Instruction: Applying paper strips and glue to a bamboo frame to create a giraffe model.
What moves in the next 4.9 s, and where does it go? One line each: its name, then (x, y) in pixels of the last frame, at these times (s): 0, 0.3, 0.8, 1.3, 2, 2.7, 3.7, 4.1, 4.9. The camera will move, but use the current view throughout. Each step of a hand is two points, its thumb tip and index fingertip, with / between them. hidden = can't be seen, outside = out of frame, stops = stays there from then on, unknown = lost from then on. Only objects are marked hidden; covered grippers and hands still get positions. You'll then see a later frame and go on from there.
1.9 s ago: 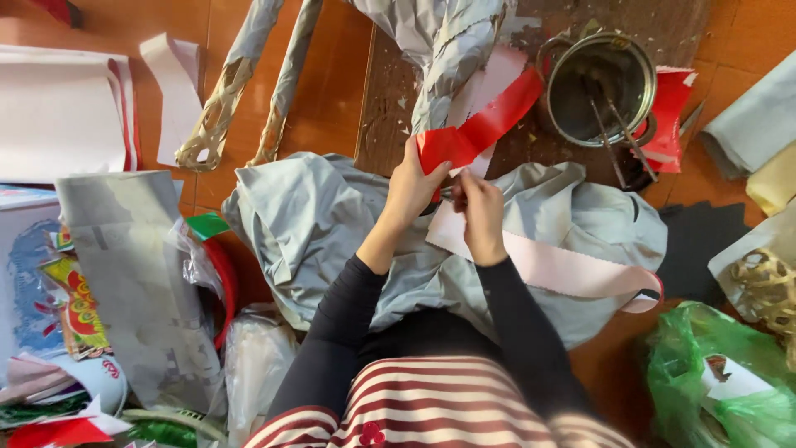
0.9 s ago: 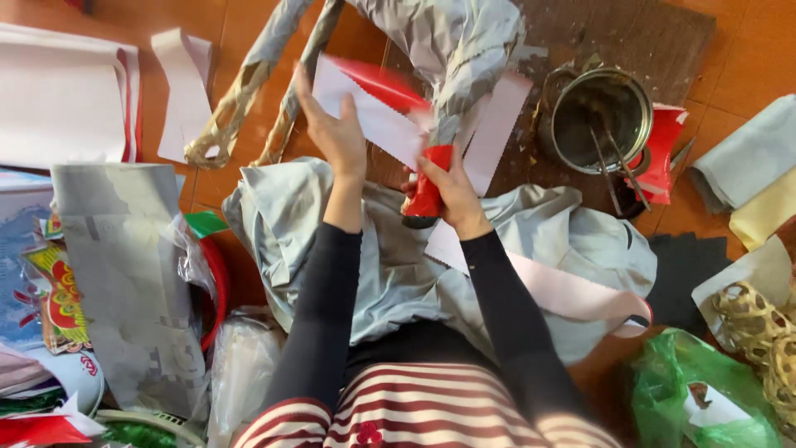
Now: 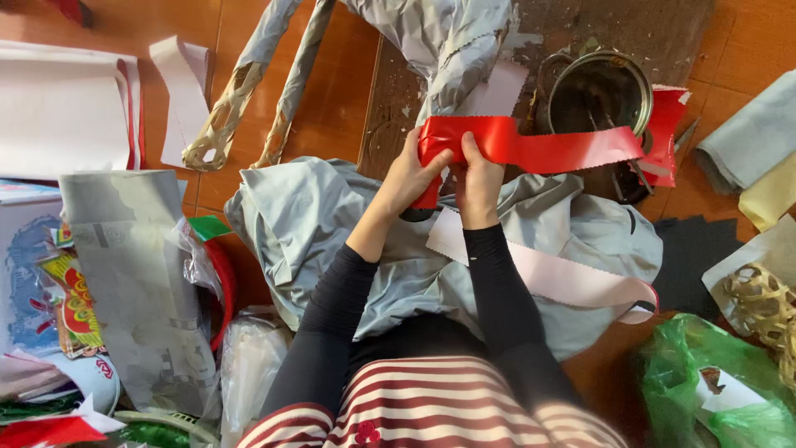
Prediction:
paper-covered bamboo giraffe frame: (450, 37) (450, 36) (444, 34) (452, 27) (443, 7) outside outside outside outside
red paper strip with white back: (522, 147) (523, 146) (493, 160) (426, 135) (506, 101) (438, 108) (470, 48) (453, 59) (445, 71)
left hand: (448, 153)/(427, 123) (445, 148)/(430, 119) (446, 147)/(421, 113) (430, 126)/(378, 80) (449, 106)/(415, 52) (453, 115)/(418, 62) (456, 121)/(465, 87) (452, 134)/(432, 97) (451, 140)/(433, 102)
right hand: (471, 135)/(474, 131) (472, 136)/(467, 130) (423, 117)/(426, 127) (435, 100)/(425, 101) (470, 101)/(467, 95) (470, 54)/(435, 59) (501, 51)/(493, 50) (495, 41)/(489, 44) (484, 28)/(497, 7)

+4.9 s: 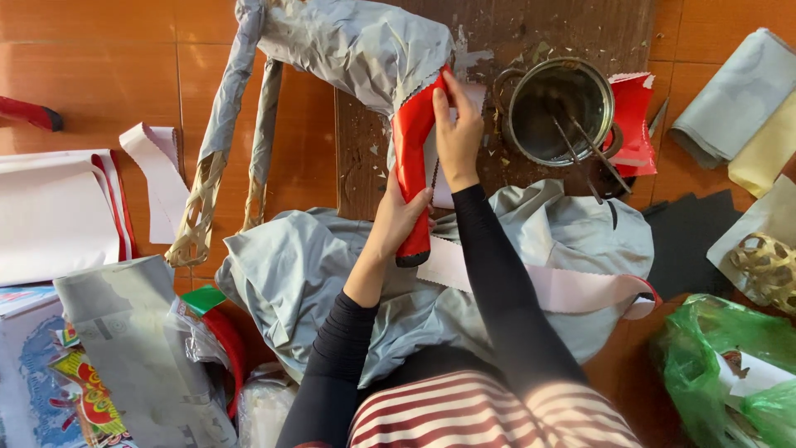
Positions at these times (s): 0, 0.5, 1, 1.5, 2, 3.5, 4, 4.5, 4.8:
paper-covered bamboo giraffe frame: (361, 52) (361, 54) (353, 42) outside outside outside stops
red paper strip with white back: (414, 131) (415, 132) (404, 136) (401, 76) (504, 17) stops
green plastic bag: (730, 373) (730, 373) (730, 373) (730, 373) (730, 373) (728, 345) (725, 357) (739, 363) (739, 363)
left hand: (429, 191)/(407, 159) (430, 191)/(412, 163) (337, 210)/(340, 187) (165, 178)/(138, 162) (242, 201)/(243, 181) (311, 217)/(314, 211) (307, 216)/(309, 211) (326, 230)/(329, 226) (418, 304)/(423, 297)
right hand: (439, 91)/(447, 72) (450, 77)/(449, 74) (463, 80)/(469, 58) (404, 154)/(421, 107) (647, 162)/(647, 163) (677, 248)/(680, 243) (639, 272)/(649, 266) (681, 217)/(697, 224) (689, 222)/(696, 227)

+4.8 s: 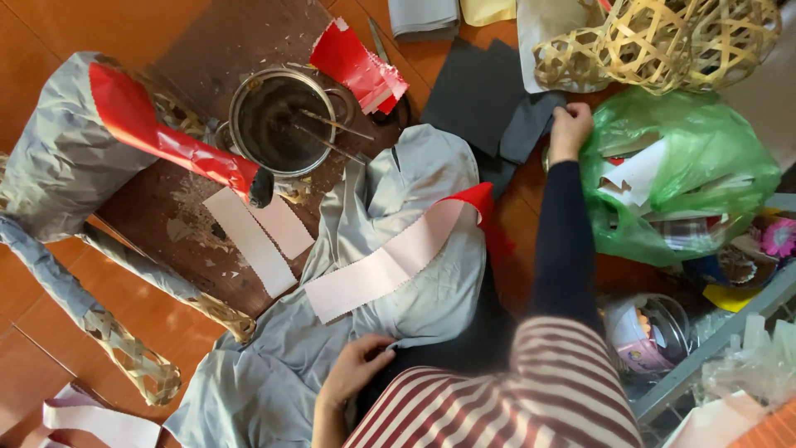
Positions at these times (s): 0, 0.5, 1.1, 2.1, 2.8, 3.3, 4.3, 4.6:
black paper sheet: (529, 127) (561, 108) (320, 285) (297, 288) (315, 313) (288, 358) (327, 313) (306, 290)
black paper sheet: hidden hidden hidden hidden (274, 331) (308, 319) (351, 262) (351, 262)
thin yellow strip: hidden hidden (275, 327) (362, 205) (362, 205) (362, 205) hidden hidden
left hand: (381, 350)/(384, 340) (386, 343)/(389, 316) (311, 312)/(318, 297) (293, 316)/(301, 293) (309, 331)/(307, 312) (258, 372)/(250, 368) (285, 346)/(279, 346) (295, 357)/(283, 348)
right hand: (559, 109)/(568, 109) (553, 135)/(566, 129) (340, 339)/(328, 335) (331, 339)/(317, 333) (336, 301)/(341, 302) (386, 239)/(395, 240) (346, 282)/(345, 276) (330, 306)/(330, 300)

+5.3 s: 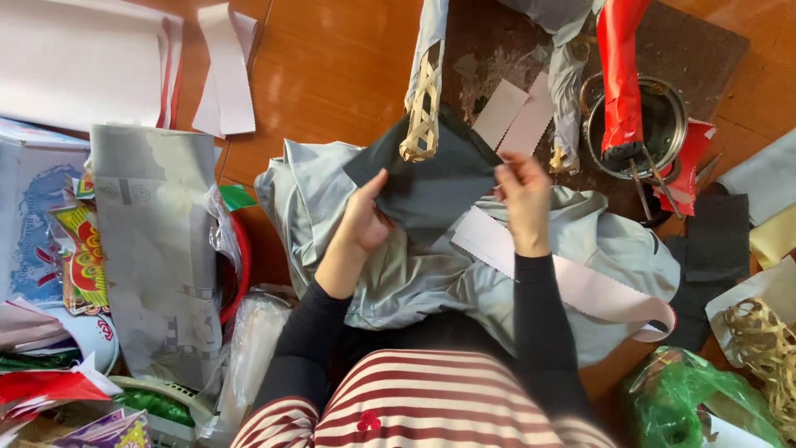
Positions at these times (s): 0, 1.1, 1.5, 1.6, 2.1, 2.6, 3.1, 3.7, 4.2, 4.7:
paper-covered bamboo giraffe frame: (541, 15) (526, 10) (531, 13) (531, 24) (530, 26) (534, 28) (548, 29) (418, 62) (460, 20) outside
red paper strip with white back: (566, 276) (566, 276) (566, 276) (566, 276) (566, 276) (566, 276) (566, 276) (566, 276) (574, 262) (579, 196)
black paper sheet: (425, 180) (419, 141) (420, 147) (420, 153) (427, 158) (416, 152) (416, 152) (400, 138) (414, 142) (411, 147)
left hand: (381, 171)/(405, 171) (415, 117)/(387, 99) (421, 107)/(389, 85) (432, 113)/(406, 80) (435, 133)/(419, 85) (438, 122)/(422, 92) (428, 111)/(422, 83) (422, 104)/(417, 92) (422, 111)/(424, 87) (413, 110)/(414, 90)
right hand: (498, 171)/(501, 154) (425, 119)/(437, 119) (421, 121)/(432, 121) (424, 122)/(429, 121) (442, 180)/(435, 178) (431, 149)/(430, 140) (430, 138)/(441, 127) (464, 180)/(463, 150) (493, 226)/(509, 190) (566, 192)/(573, 191)

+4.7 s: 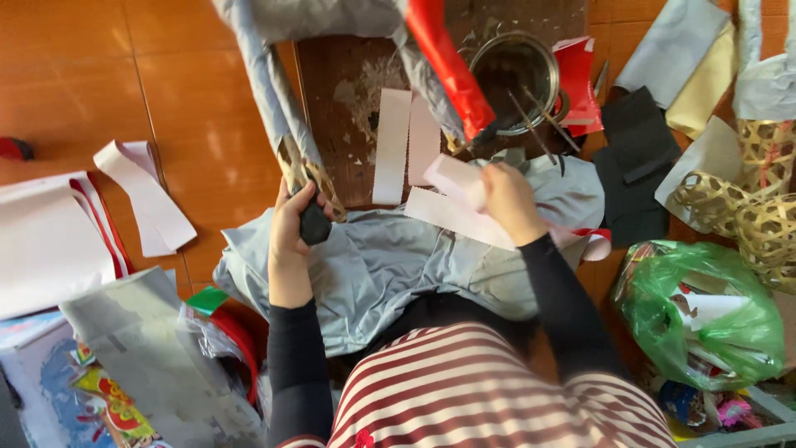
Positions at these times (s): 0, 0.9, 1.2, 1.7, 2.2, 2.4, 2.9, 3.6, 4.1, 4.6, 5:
paper-covered bamboo giraffe frame: (336, 19) (317, 23) (291, 65) (259, 103) (259, 103) (259, 103) (259, 103) (292, 104) (302, 104) (306, 101) (343, 76)
red paper strip with white back: (479, 193) (516, 205) (468, 221) (369, 240) (378, 221) (387, 191) (386, 211) (407, 200) (359, 252) (211, 214) (363, 137)
black paper sheet: (313, 224) (330, 231) (333, 231) (328, 243) (328, 243) (328, 243) (328, 243) (337, 239) (343, 237) (329, 243) (328, 231)
left hand: (312, 183)/(306, 165) (325, 189)/(321, 179) (324, 182)/(331, 182) (275, 236)/(304, 233) (302, 227)/(310, 225) (306, 229)/(314, 227) (319, 231)/(300, 223) (347, 214)/(330, 204) (335, 211)/(327, 195) (247, 178)/(205, 162) (369, 164)/(358, 138)
right hand: (479, 186)/(484, 181) (467, 144)/(471, 140) (398, 174)/(380, 151) (326, 229)/(294, 225) (370, 228)/(362, 255) (372, 207)/(368, 198) (361, 204)/(359, 190) (370, 216)/(369, 225) (317, 193)/(319, 205) (311, 203)/(315, 171) (350, 184)/(350, 187)

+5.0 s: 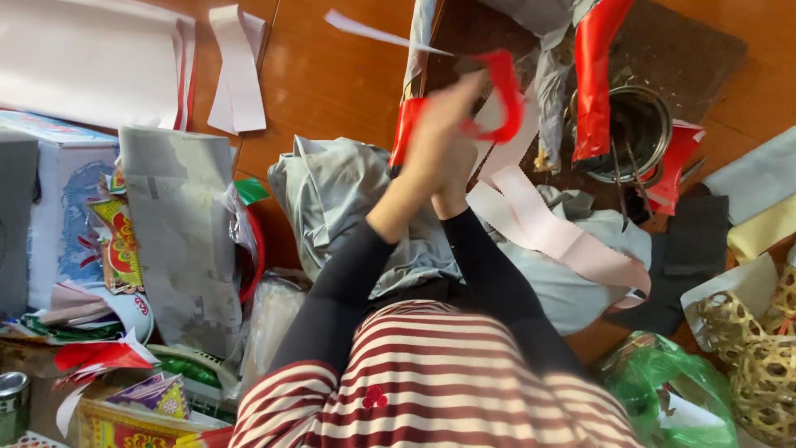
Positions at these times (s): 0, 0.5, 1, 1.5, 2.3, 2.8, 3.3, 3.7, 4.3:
paper-covered bamboo giraffe frame: (541, 19) (557, 19) outside outside outside outside outside outside outside
red paper strip with white back: (498, 93) (478, 120) (466, 108) (368, 84) (419, 97) (414, 97) (451, 114) (476, 134) (393, 40)
black paper sheet: (396, 169) (405, 174) (414, 178) (407, 176) (388, 172) (385, 168) (396, 179) (407, 181) (412, 175)
left hand: (464, 121)/(468, 89) (433, 141)/(414, 121) (426, 134)/(404, 101) (376, 81)/(331, 40) (351, 98)/(347, 75) (368, 94)/(368, 89) (426, 120)/(401, 93) (433, 123)/(412, 91) (399, 28)/outside
right hand: (434, 131)/(430, 135) (439, 140)/(434, 156) (420, 98)/(408, 104) (410, 98)/(401, 100) (426, 95)/(423, 94) (424, 94)/(422, 93) (434, 110)/(428, 114) (415, 80)/(406, 95) (426, 71)/(411, 68)

